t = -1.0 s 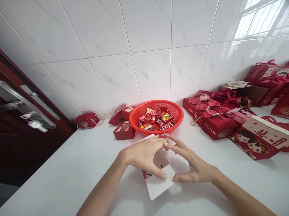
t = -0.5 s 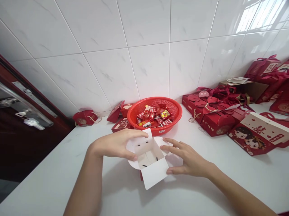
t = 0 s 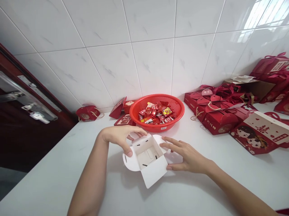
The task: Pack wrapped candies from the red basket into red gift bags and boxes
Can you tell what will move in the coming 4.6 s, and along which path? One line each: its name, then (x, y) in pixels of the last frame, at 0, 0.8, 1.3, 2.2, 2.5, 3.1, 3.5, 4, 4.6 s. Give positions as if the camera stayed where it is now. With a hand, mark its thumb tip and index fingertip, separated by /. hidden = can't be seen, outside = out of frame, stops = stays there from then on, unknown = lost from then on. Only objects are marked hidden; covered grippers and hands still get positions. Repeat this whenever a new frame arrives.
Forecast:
red gift box with cord handles and white interior: (148, 158) (150, 152) (150, 149) stops
left hand: (133, 156)/(148, 136) (138, 148)/(140, 136) (141, 128)/(140, 122) (154, 106)/(152, 101) (157, 107)/(155, 102) (159, 106)/(156, 100) (153, 103)/(149, 98) (158, 124)/(162, 120) (167, 122)/(170, 117)
right hand: (166, 169)/(160, 147) (165, 156)/(160, 138) (170, 133)/(166, 125) (158, 116)/(158, 108) (158, 111)/(160, 110) (167, 100)/(171, 102) (166, 97)/(169, 99) (166, 97)/(169, 100) (169, 96)/(171, 98)

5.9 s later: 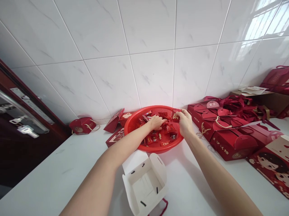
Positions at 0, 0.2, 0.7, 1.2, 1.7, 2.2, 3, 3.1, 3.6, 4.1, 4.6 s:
left hand: (161, 128)/(166, 123) (161, 128)/(166, 126) (161, 118)/(162, 110) (159, 117)/(163, 109) (159, 117)/(163, 109) (156, 115)/(163, 109) (163, 131)/(166, 125) (164, 132)/(166, 125) (166, 134)/(166, 125) (169, 120)/(163, 123) (165, 125)/(167, 128)
right hand: (176, 112)/(177, 112) (175, 112)/(177, 113) (172, 111)/(173, 111) (170, 110)/(172, 112) (171, 112)/(174, 113) stops

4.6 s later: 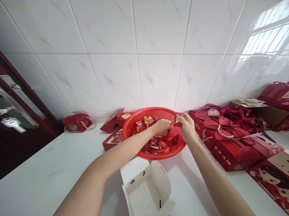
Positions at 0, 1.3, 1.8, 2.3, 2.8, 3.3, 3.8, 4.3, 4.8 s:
red candy packet with cartoon print: (178, 120) (177, 120) (177, 120) (176, 120) (171, 123) (164, 124) (166, 130) (167, 136) (166, 138)
small dark wrapped candy: hidden hidden hidden hidden (159, 126) (159, 127) (155, 144) (149, 155) (145, 163)
left hand: (167, 129)/(168, 132) (154, 148)/(154, 139) (149, 143)/(153, 142) (149, 147)/(150, 146) (160, 120)/(152, 125) (155, 117)/(152, 127) (151, 143)/(153, 137) (151, 160)/(157, 149) (140, 171)/(151, 159)
right hand: (177, 116)/(178, 116) (176, 116)/(177, 116) (177, 116)/(178, 117) (177, 117)/(178, 117) (171, 120)/(171, 120) (158, 135)/(158, 123) (163, 146)/(163, 134) (158, 153)/(158, 141) (167, 145)/(157, 137)

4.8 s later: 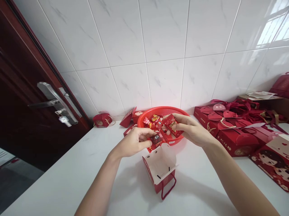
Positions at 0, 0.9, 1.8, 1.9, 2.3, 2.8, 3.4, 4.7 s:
red gift box with cord handles and white interior: (160, 170) (160, 170) (160, 170) (160, 170) (160, 170) (161, 171) (162, 177) (166, 175)
red candy packet with cartoon print: (171, 124) (162, 128) (162, 131) (162, 139) (165, 175) (165, 175) (165, 175) hidden
small dark wrapped candy: (156, 139) (155, 170) (155, 170) (155, 170) (155, 170) (155, 170) hidden hidden
left hand: (153, 144)/(160, 138) (157, 128)/(152, 135) (157, 130)/(153, 135) (154, 127)/(152, 131) (153, 145)/(149, 146) (150, 163)/(150, 153) (155, 171)/(156, 166) (166, 176)/(168, 163)
right hand: (170, 124)/(163, 121) (167, 131)/(164, 123) (167, 132)/(163, 127) (166, 138)/(163, 134) (166, 149)/(162, 146) (171, 169)/(168, 159) (174, 179)/(174, 173) (174, 167)/(176, 168)

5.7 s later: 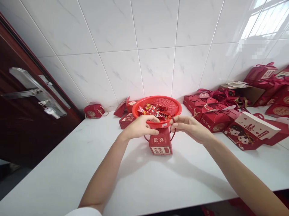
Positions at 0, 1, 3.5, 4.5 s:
red gift box with cord handles and white interior: (160, 142) (166, 142) (194, 91) (194, 91)
red gift bag with couple illustration: (127, 121) (127, 121) (127, 121) (120, 134)
left hand: (160, 134)/(159, 125) (173, 137)/(176, 117) (149, 145)/(152, 145) (120, 136)/(120, 124)
right hand: (173, 125)/(172, 125) (166, 123)/(167, 128) (165, 180)/(166, 184) (166, 158)/(167, 163)

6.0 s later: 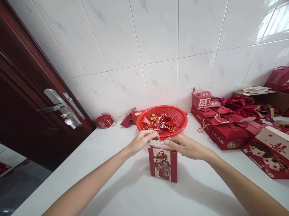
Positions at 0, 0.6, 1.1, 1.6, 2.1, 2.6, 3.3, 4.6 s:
left hand: (159, 133)/(158, 141) (159, 139)/(169, 129) (159, 127)/(166, 125) (164, 117)/(167, 112) (164, 117)/(167, 113) (160, 123)/(163, 125) (160, 131)/(161, 128) (156, 133)/(157, 130)
right hand: (164, 141)/(180, 146) (166, 112)/(166, 114) (168, 116)/(168, 116) (166, 117)/(167, 116) (166, 119)/(165, 115) (169, 115)/(170, 114) stops

